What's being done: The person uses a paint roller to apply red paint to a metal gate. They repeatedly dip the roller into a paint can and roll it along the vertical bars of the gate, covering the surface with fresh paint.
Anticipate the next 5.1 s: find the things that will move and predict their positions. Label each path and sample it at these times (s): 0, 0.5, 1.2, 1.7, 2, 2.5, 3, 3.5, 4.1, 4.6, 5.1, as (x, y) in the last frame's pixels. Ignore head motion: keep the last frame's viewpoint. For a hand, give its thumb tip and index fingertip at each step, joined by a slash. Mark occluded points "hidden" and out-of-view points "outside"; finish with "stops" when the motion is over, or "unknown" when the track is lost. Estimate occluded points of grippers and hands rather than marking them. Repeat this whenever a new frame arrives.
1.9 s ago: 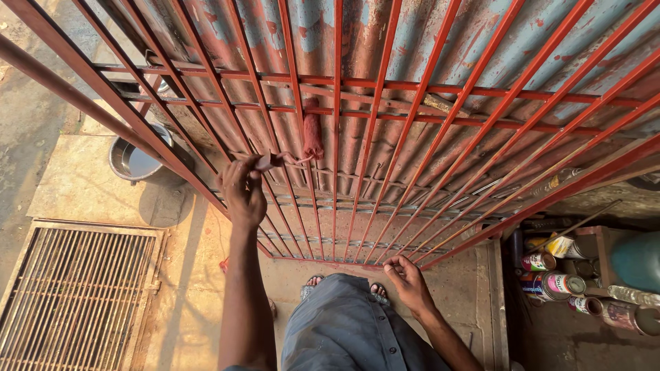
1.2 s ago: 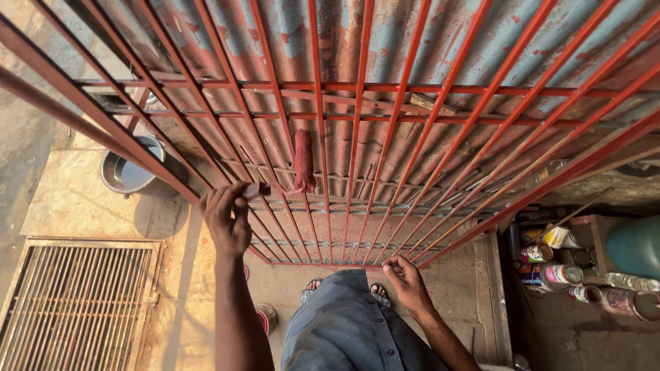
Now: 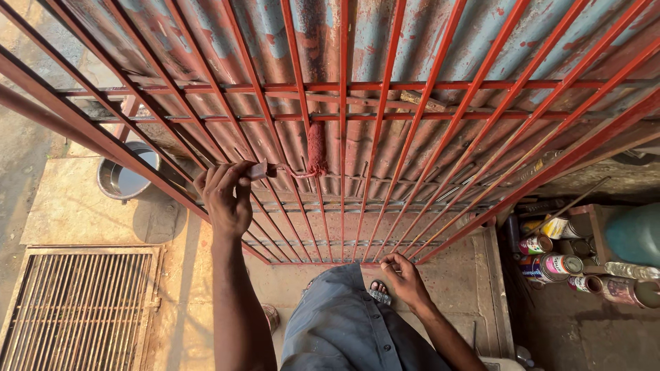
small red paint roller: (317, 156) (358, 168) (336, 207) (344, 169) (347, 166) (348, 203) (365, 192) (368, 149) (350, 200) (369, 210) (373, 193)
left hand: (248, 172)/(249, 162) (287, 177)/(289, 167) (285, 215)/(288, 206) (267, 167)/(263, 161) (278, 163)/(271, 156) (298, 218)/(309, 207) (333, 187)/(331, 184) (297, 149)/(301, 146) (314, 215)/(316, 195) (325, 224)/(328, 202) (339, 197)/(343, 183)
right hand: (384, 265)/(383, 265) (384, 267)/(383, 268) (390, 278)/(389, 277) (395, 275)/(394, 275) (390, 271)/(389, 270) (407, 275)/(406, 274) (401, 273)/(401, 273) (387, 267)/(387, 267) (387, 274)/(386, 272) (381, 278)/(381, 277) (377, 272)/(378, 272)

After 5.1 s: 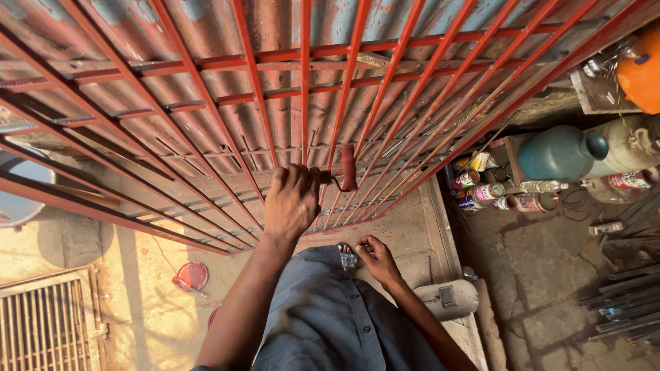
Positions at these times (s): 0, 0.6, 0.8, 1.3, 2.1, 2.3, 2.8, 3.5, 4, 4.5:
small red paint roller: (349, 173) (378, 126) (361, 139) (342, 174) (381, 122) (353, 153) (411, 120) (372, 180) (432, 124) (439, 142)
left hand: (312, 185)/(313, 168) (289, 150)/(298, 128) (286, 169)/(295, 144) (302, 194)/(303, 171) (296, 148)/(300, 126) (294, 189)/(294, 176) (336, 146)/(335, 129) (329, 199)/(336, 181) (362, 138)/(371, 125) (367, 168)/(368, 156)
right hand: (356, 246)/(356, 245) (348, 241)/(348, 239) (351, 241)/(351, 239) (351, 237)/(351, 236) (352, 234)/(351, 234) (361, 235)/(362, 234) (371, 240)/(371, 239) (381, 243)/(381, 243) (376, 241)/(376, 240) (388, 245)/(388, 244)

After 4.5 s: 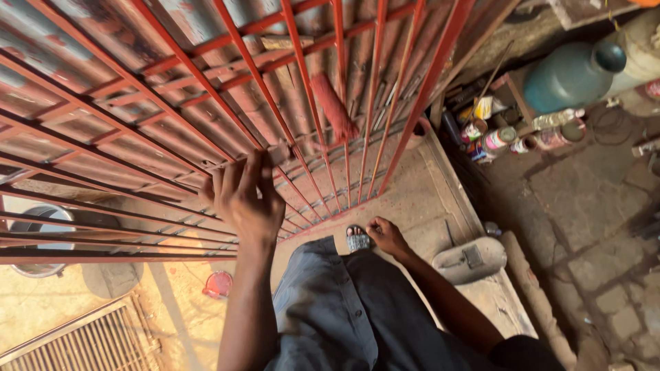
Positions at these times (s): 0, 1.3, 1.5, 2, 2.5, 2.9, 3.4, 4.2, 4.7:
small red paint roller: (336, 114) (361, 87) (358, 86) (374, 141) (387, 131) (414, 76) (374, 148) (400, 141) (460, 53)
left hand: (264, 162)/(262, 150) (270, 109)/(277, 107) (274, 126)/(274, 116) (325, 174)/(324, 158) (364, 133)/(354, 132) (355, 68)/(345, 65) (338, 166)/(340, 153) (369, 151)/(365, 141) (395, 36)/(388, 38)
right hand: (361, 223)/(362, 223) (375, 222)/(377, 220) (376, 220)/(377, 219) (392, 224)/(393, 224) (399, 231)/(400, 231) (388, 225)/(389, 225) (390, 227)/(391, 227) (407, 221)/(408, 222) (401, 226)/(402, 227)

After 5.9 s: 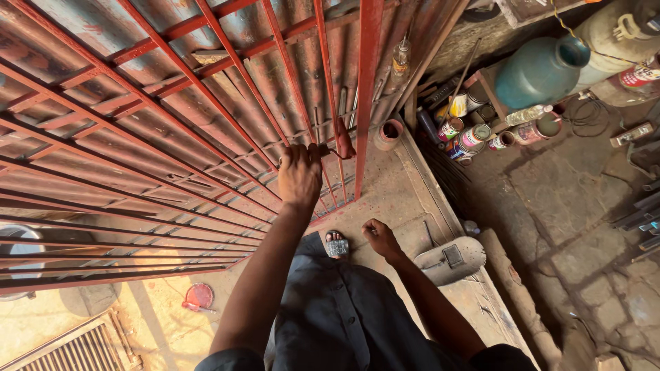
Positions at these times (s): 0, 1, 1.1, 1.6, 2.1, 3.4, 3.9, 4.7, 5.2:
small red paint roller: (343, 142) (353, 126) (352, 137) (367, 86) outside outside (324, 16) (224, 146) (156, 87)
left hand: (311, 160)/(307, 146) (308, 145)/(309, 138) (309, 158)/(310, 145) (313, 153)/(306, 129) (328, 25)/(321, 17) (323, 70)/(312, 38) (276, 96)/(286, 59) (178, 225)/(171, 187) (104, 169)/(95, 131)
right hand: (357, 224)/(359, 225) (372, 216)/(373, 218) (374, 215)/(375, 218) (375, 208)/(376, 208) (371, 206)/(372, 208) (371, 213)/(373, 216) (347, 232)/(348, 234) (304, 265)/(304, 265) (266, 256)/(268, 255)

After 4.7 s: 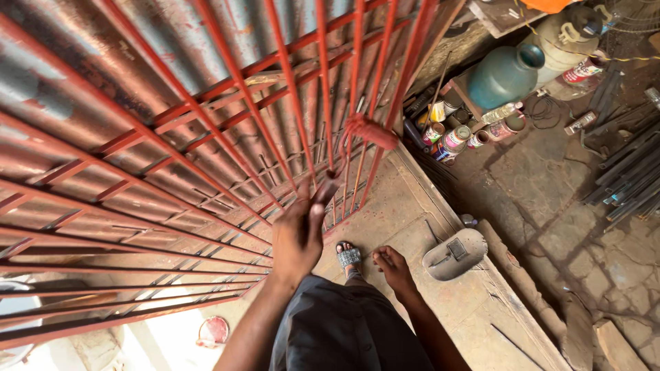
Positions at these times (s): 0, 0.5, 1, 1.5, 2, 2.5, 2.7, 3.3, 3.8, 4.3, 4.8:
small red paint roller: (361, 130) (341, 78) (354, 54) (340, 39) (351, 37) (355, 35) (325, 51) (333, 79) (259, 107) (264, 103) (274, 109)
left hand: (322, 204)/(310, 172) (273, 156)/(276, 122) (294, 152)/(299, 108) (287, 127)/(277, 101) (303, 113)/(300, 85) (308, 117)/(311, 89) (266, 133)/(266, 110) (259, 173)/(250, 148) (270, 190)/(256, 175) (303, 182)/(293, 166) (283, 189)/(271, 177)
right hand: (373, 252)/(371, 252) (341, 247)/(340, 247) (373, 245)/(372, 247) (360, 228)/(359, 230) (366, 225)/(365, 227) (366, 226)/(364, 226) (367, 227)/(365, 227) (361, 222)/(360, 223) (362, 221)/(361, 221) (363, 223)/(361, 223) (359, 219)/(357, 219)

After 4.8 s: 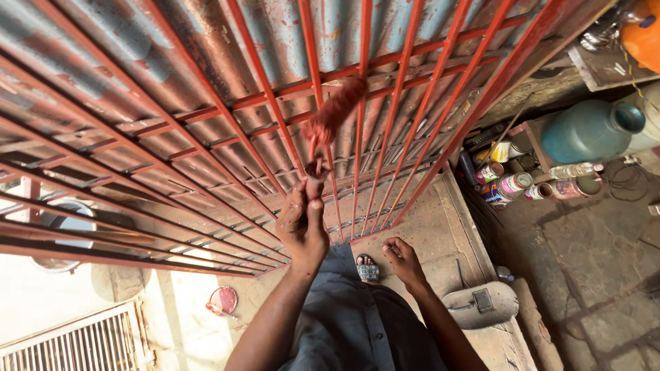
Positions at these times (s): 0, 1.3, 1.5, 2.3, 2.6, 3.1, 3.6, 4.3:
small red paint roller: (326, 124) (278, 159) (321, 142) (353, 150) (356, 147) (321, 177) (282, 147) (245, 135)
left hand: (314, 200)/(307, 185) (297, 228)/(284, 210) (312, 224)/(296, 207) (313, 193)/(302, 184) (313, 191)/(307, 184) (304, 224)/(294, 215) (290, 201)/(282, 193) (280, 219)/(284, 207)
right hand: (382, 245)/(381, 244) (375, 244)/(375, 245) (378, 246)/(377, 246) (395, 229)/(395, 231) (400, 224)/(400, 226) (405, 226)/(403, 226) (384, 233)/(384, 234) (379, 254)/(378, 254)

